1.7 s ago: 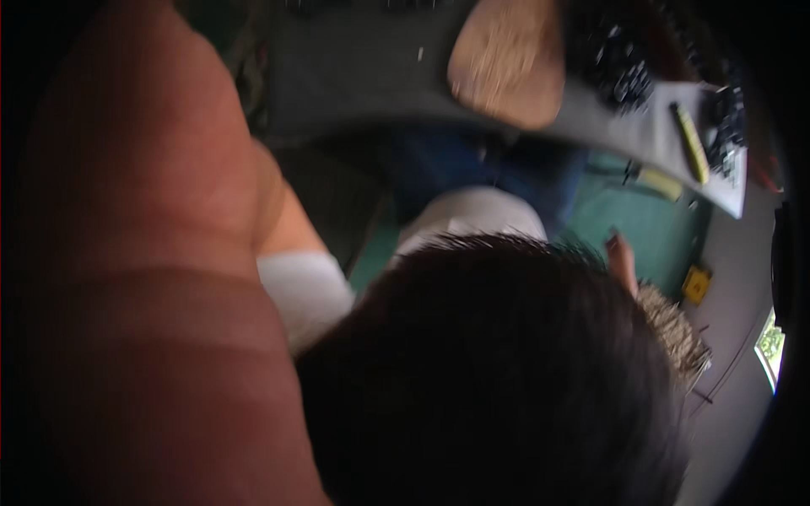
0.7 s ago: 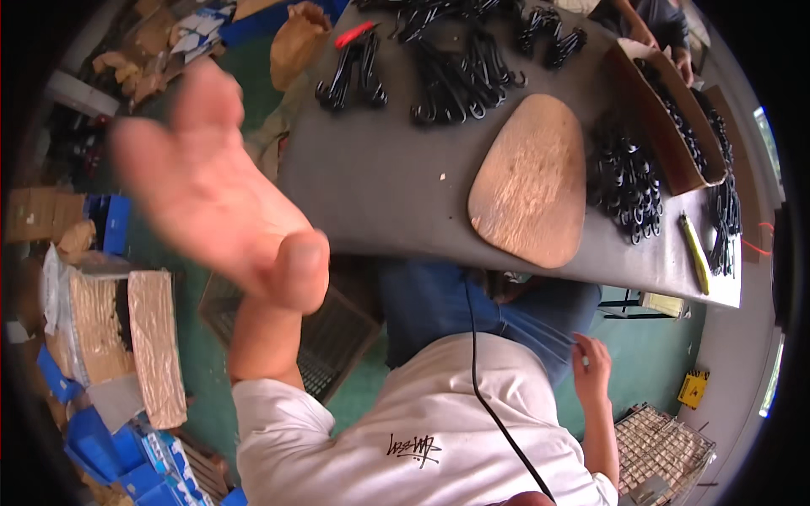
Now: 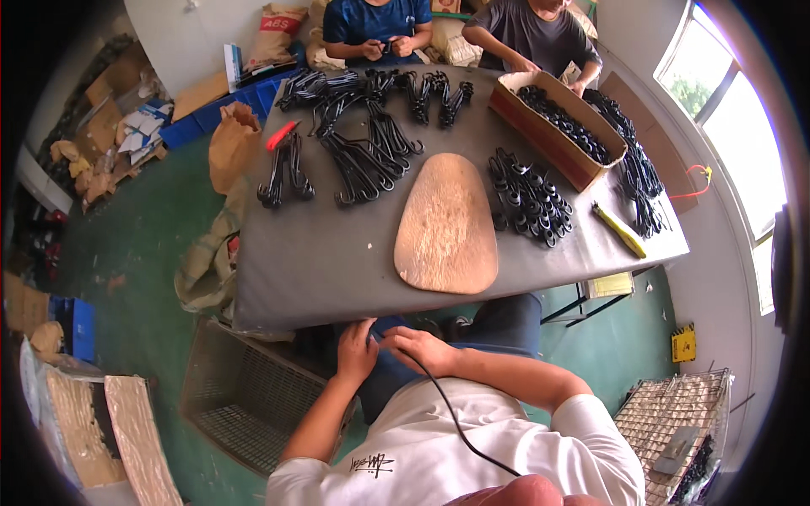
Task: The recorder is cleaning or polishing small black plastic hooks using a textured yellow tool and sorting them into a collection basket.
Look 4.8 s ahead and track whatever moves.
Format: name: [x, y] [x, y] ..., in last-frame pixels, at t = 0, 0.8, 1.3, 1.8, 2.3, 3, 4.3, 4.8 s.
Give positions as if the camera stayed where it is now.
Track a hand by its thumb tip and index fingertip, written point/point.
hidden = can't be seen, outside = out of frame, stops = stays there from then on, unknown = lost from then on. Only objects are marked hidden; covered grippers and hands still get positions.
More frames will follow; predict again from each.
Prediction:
gray plastic basket: [253, 395] [253, 395] [253, 395] [253, 395] [253, 395] [253, 395] [253, 395] [256, 411]
left hand: [371, 338]/[373, 316] [374, 328]/[377, 319] [312, 271]/[311, 265] [305, 275]/[305, 269] [311, 277]/[312, 274] [342, 404]/[342, 404] [331, 378]/[337, 377] [335, 397]/[341, 393]
right hand: [395, 356]/[386, 348] [448, 350]/[441, 345] [438, 358]/[432, 352] [438, 342]/[431, 339] [447, 345]/[444, 342] [460, 344]/[448, 342] [382, 331]/[345, 304] [371, 305]/[336, 283]

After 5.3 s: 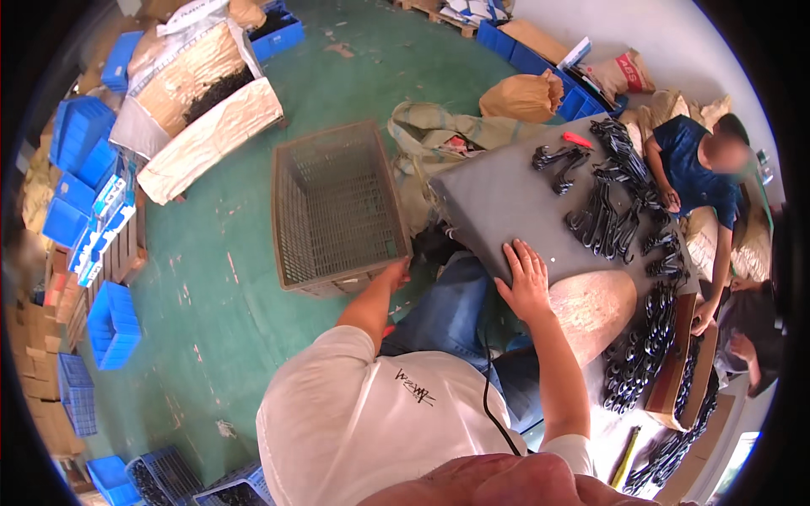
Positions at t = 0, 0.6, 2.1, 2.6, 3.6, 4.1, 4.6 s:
oval wooden board: [590, 314] [590, 314] [590, 314] [590, 314] [594, 303] [595, 298] [608, 309]
gray plastic basket: [339, 207] [364, 228] [365, 182] stops
left hand: [406, 251]/[407, 261] [453, 244]/[438, 242] [501, 212]/[505, 206] [507, 210]/[505, 206] [502, 216]/[502, 212] [499, 209]/[499, 207] [488, 194]/[491, 187]
right hand: [500, 279]/[509, 242] [477, 262]/[487, 229] [485, 273]/[489, 244] [488, 281]/[500, 248] [542, 283]/[562, 269] [536, 285]/[556, 267] [540, 279]/[557, 261]

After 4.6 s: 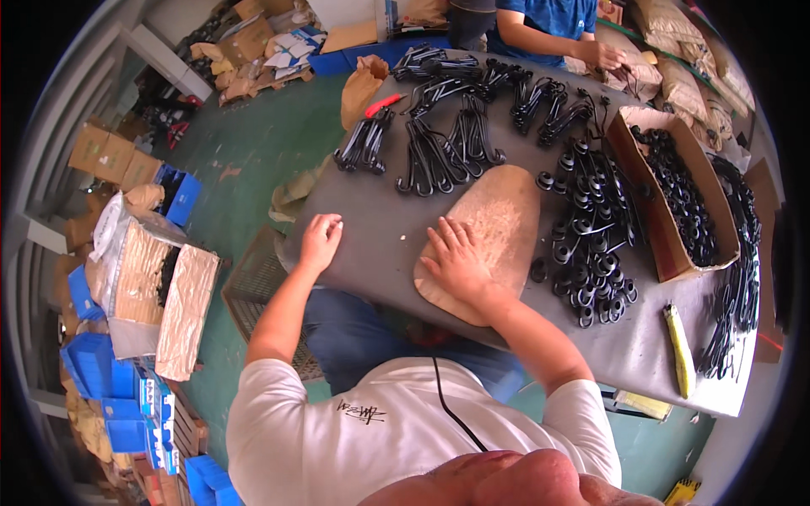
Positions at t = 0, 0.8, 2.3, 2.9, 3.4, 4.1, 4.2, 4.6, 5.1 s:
oval wooden board: [483, 244] [465, 236] [459, 238] [470, 261] [470, 261] [463, 261] [456, 256] [448, 278] [439, 266]
black double hook with round caps: hidden hidden hidden hidden hidden hidden hidden [553, 294] [498, 253]
left hand: [339, 227]/[338, 219] [326, 224]/[328, 221] [435, 167]/[403, 148] [422, 155]/[415, 130] [471, 224]/[468, 191] [479, 285]/[493, 249] [474, 283]/[489, 246] [450, 307]/[478, 277] [408, 321]/[440, 314]
right hand: [426, 260]/[432, 229] [440, 264]/[438, 235] [448, 235]/[469, 209] [443, 236]/[464, 207] [452, 269]/[459, 247] [632, 255]/[635, 246] [644, 263]/[646, 252] [547, 312]/[548, 297] [501, 290]/[496, 273]

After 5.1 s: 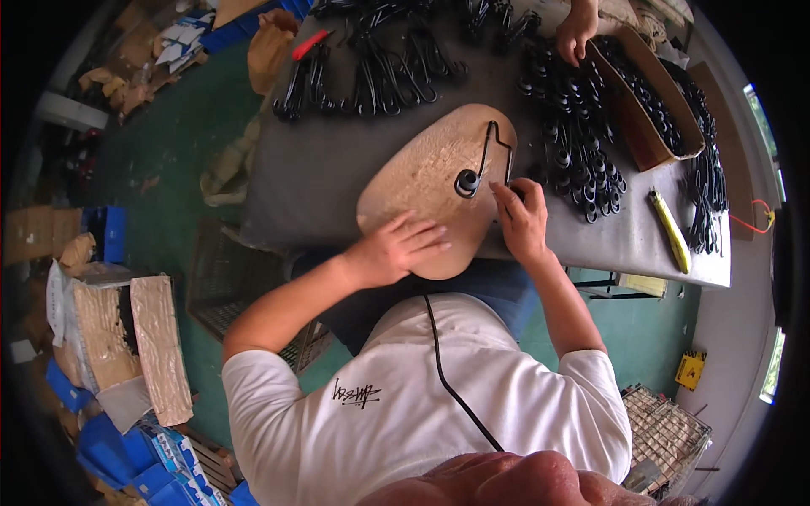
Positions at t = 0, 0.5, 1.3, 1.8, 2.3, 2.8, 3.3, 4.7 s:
yellow wrapped stick tool: [670, 231] [670, 231] [670, 231] [670, 231] [668, 231] [648, 244] [610, 276] [500, 181]
black double hook with round caps: [490, 164] [455, 170] [457, 165] [436, 157] [438, 147] [441, 145] [437, 144] [457, 164]
left hand: [410, 261]/[446, 243] [356, 240]/[384, 253] [351, 181]/[387, 173] [425, 118]/[442, 116] [430, 111]/[441, 102] [435, 99]/[443, 102] [441, 103]/[452, 109] [477, 164]/[453, 150]
right hand: [500, 202]/[495, 184] [472, 209]/[462, 191] [473, 208]/[462, 193] [504, 217]/[495, 195] [653, 220]/[657, 208] [624, 238]/[654, 245] [597, 288]/[600, 276] [505, 242]/[525, 195]

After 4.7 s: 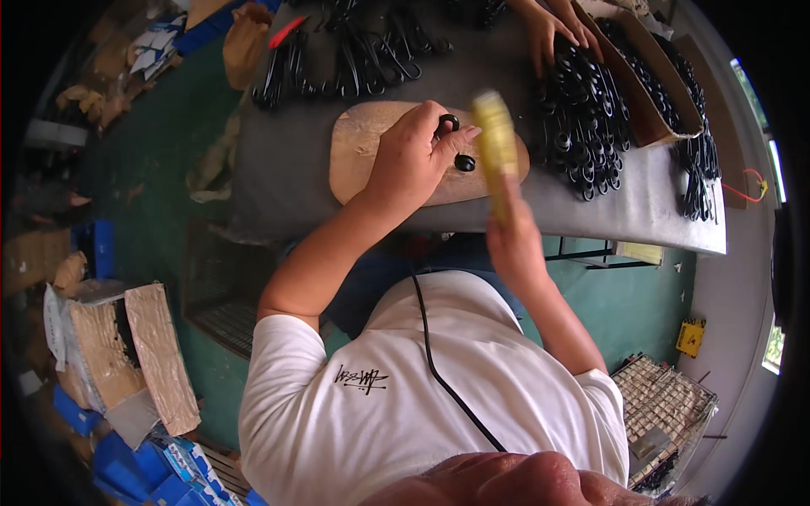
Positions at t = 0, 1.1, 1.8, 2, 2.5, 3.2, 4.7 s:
yellow wrapped stick tool: [499, 154] [459, 170] [459, 170] [459, 170] [493, 187] [456, 135] [531, 135]
black double hook with round caps: hidden hidden hidden [393, 156] [419, 118] [410, 122] [436, 134]
left hand: [474, 138]/[447, 126] [214, 297]/[217, 289] [236, 241]/[230, 236] [379, 127]/[392, 117] [421, 104]/[417, 91] [411, 86]/[408, 88] [447, 126]/[429, 121]
right hand: [504, 216]/[522, 168] [664, 81]/[668, 80] [581, 103]/[576, 89] [430, 170]/[425, 137] [503, 209]/[495, 190] [464, 169]/[469, 126] [528, 169]/[538, 131]

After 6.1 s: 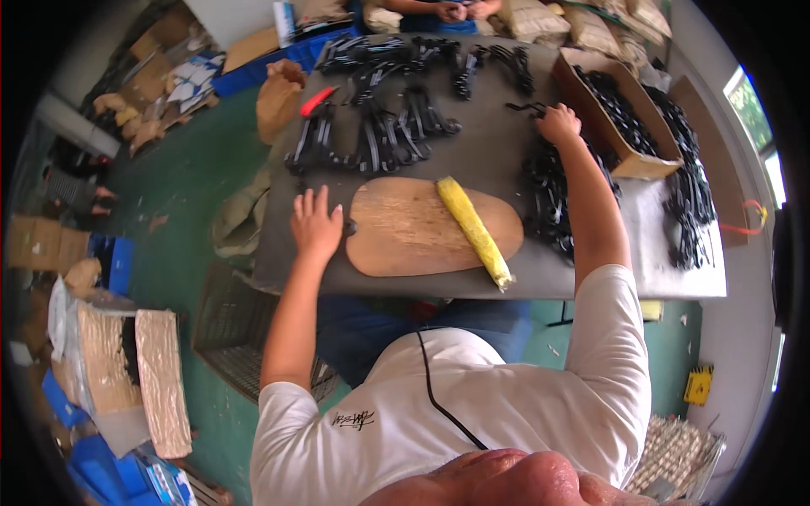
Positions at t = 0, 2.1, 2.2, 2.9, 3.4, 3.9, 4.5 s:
yellow wrapped stick tool: [475, 233] [504, 184] [466, 208] [469, 232] [469, 232] [469, 232] [463, 223]
black double hook with round caps: [321, 213] [307, 225] stops
black double hook with round caps: [532, 111] [432, 209] [431, 203] [329, 215] [340, 215] [328, 217] [328, 217]
black double hook with round caps: hidden hidden hidden hidden hidden [585, 75] [420, 204]
left hand: [337, 209]/[321, 188] [448, 198]/[434, 194] [453, 195]/[438, 189] [315, 169]/[298, 161] [351, 210]/[334, 185] [378, 196]/[367, 166] [420, 165]/[435, 168]
right hand: [540, 118]/[548, 115] [492, 237]/[511, 193] [471, 247]/[476, 207] [529, 193]/[532, 181] [576, 125]/[581, 127] [586, 104]/[590, 93] [478, 257]/[492, 219]

